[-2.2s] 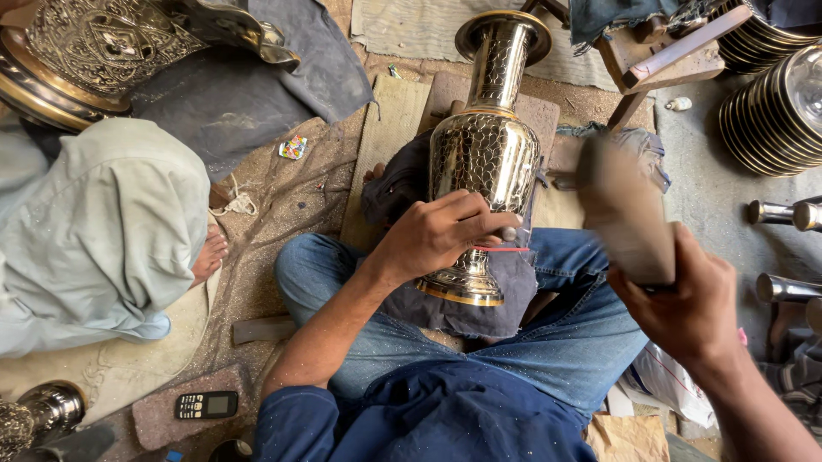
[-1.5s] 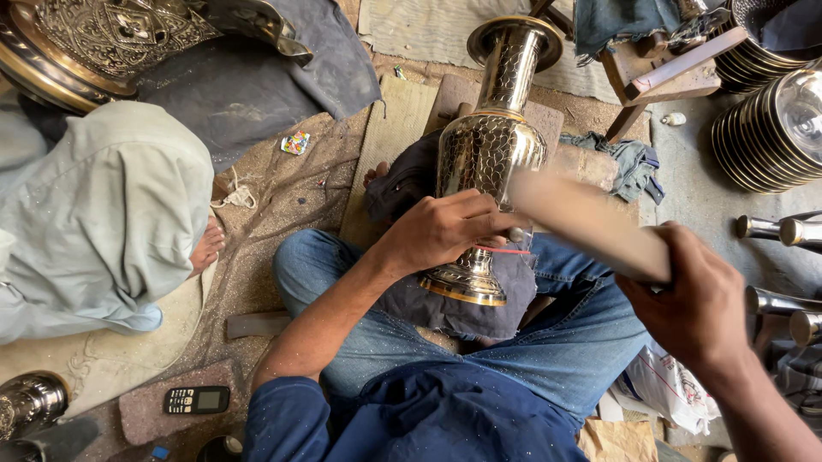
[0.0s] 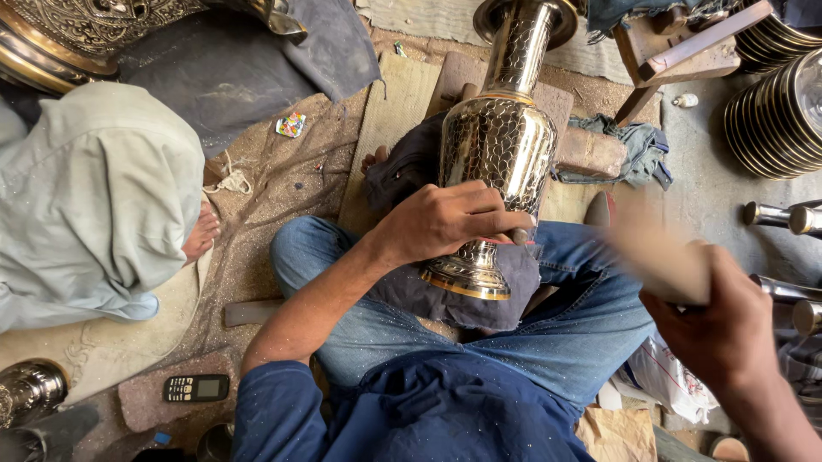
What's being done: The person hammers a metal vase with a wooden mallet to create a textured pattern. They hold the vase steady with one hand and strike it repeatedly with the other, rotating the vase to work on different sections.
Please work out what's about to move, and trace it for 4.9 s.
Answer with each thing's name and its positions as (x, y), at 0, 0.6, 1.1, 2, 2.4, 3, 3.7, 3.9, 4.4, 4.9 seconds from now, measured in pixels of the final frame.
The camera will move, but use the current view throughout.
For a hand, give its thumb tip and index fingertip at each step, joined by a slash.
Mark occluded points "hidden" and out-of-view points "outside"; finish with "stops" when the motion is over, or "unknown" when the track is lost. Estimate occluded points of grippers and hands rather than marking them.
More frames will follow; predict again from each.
wooden mallet stick: (658, 254) (615, 284) (733, 233) (529, 267) (539, 265) (546, 296) (532, 291) (523, 263) (529, 262) (543, 288)
small metal chisel: (519, 236) (495, 235) (474, 235) hidden hidden (461, 235) stops
left hand: (501, 238)/(526, 222) (496, 221)/(540, 224) (481, 241)/(488, 226) (485, 248)/(485, 225) (480, 244)/(486, 224) (479, 236)/(482, 218) (482, 240)/(475, 220) (484, 239)/(478, 218) (481, 231)/(470, 218) (482, 234)/(478, 219)
right hand: (655, 280)/(675, 270) (676, 319)/(697, 312) (650, 294)/(676, 276) (629, 286)/(600, 225) (648, 291)/(617, 235) (641, 318)/(621, 238) (618, 294)/(626, 227) (622, 285)/(608, 233) (621, 279)/(616, 228) (621, 274)/(630, 230)

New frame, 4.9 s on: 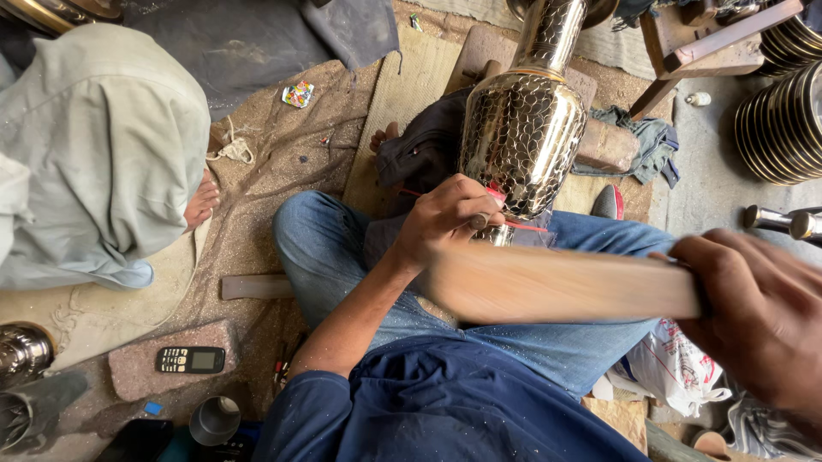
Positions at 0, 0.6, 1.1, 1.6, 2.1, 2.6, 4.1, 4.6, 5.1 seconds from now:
wooden mallet stick: (565, 285) (592, 267) (610, 279) (627, 259) (633, 202) (541, 224) (566, 248) (567, 258) (555, 258)
small metal chisel: (478, 222) hidden hidden hidden (464, 197) hidden hidden hidden hidden
left hand: (500, 224)/(499, 209) (496, 224)/(505, 205) (491, 211)/(518, 203) (488, 210)/(507, 209) (487, 212)/(483, 196) (482, 213)/(492, 198) (486, 228)/(492, 208) stops
right hand: (649, 277)/(668, 232) (701, 305)/(702, 249) (717, 318)/(726, 273) (725, 302)/(736, 264) (686, 271)/(718, 218) (649, 249)/(664, 208) (683, 281)/(686, 217) (678, 278)/(683, 231) (670, 285)/(677, 236)

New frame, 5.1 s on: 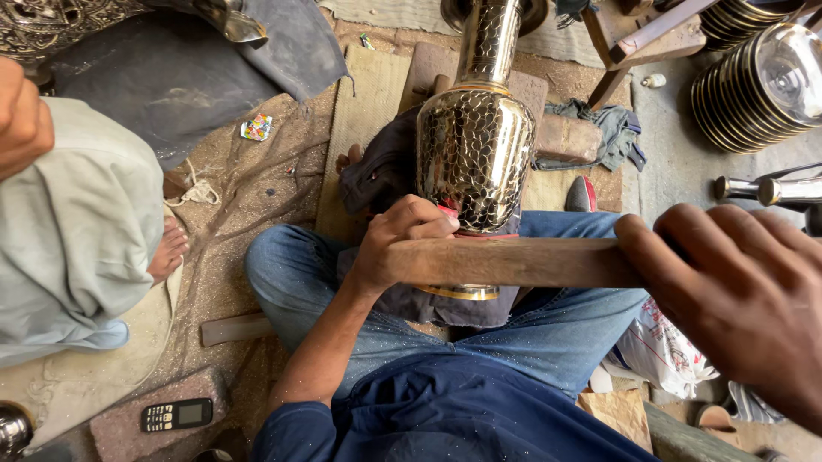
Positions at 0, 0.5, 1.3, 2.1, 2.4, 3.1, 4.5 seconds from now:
textured brass vase: (475, 148) (474, 146) (471, 146) (475, 143) (477, 144) (475, 146) (501, 136)
wooden mallet stick: (516, 262) (530, 273) (589, 188) (475, 234) (505, 232) (534, 244) (637, 279)
small metal chisel: hidden hidden (430, 222) hidden hidden hidden (472, 185)
left hand: (452, 245)/(451, 226) (453, 242)/(458, 225) (452, 226)/(446, 209) (444, 228)/(448, 208) (446, 231)/(446, 205) (450, 239)/(461, 218) (492, 200)/(490, 174)
right hand: (627, 274)/(625, 227) (645, 282)/(644, 234) (653, 252)/(671, 197) (592, 228)/(588, 196) (615, 227)/(619, 193) (651, 264)/(647, 220) (529, 290)/(535, 268)

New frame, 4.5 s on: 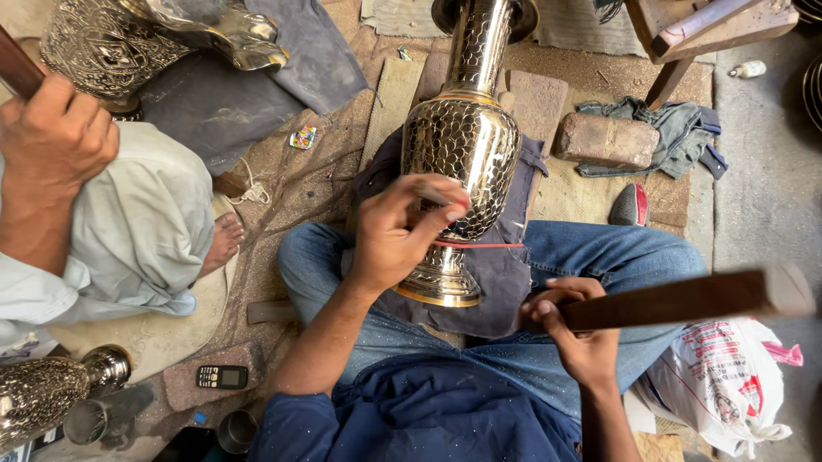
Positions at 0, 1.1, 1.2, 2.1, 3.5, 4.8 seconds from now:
wooden mallet stick: (674, 302) (654, 216) (585, 218) (633, 199) (603, 207) (593, 221)
small metal chisel: (434, 196) (528, 212) (529, 210) (530, 215) (505, 213) (483, 231)
left hand: (455, 210)/(451, 186) (499, 226)/(520, 201) (502, 228)/(522, 200) (502, 233)/(530, 197) (492, 227)/(506, 201) (461, 245)/(475, 222)
right hand: (543, 304)/(553, 282) (600, 274)/(636, 248) (602, 271)/(638, 250) (587, 280)/(618, 258) (600, 281)/(629, 260) (594, 273)/(615, 239)

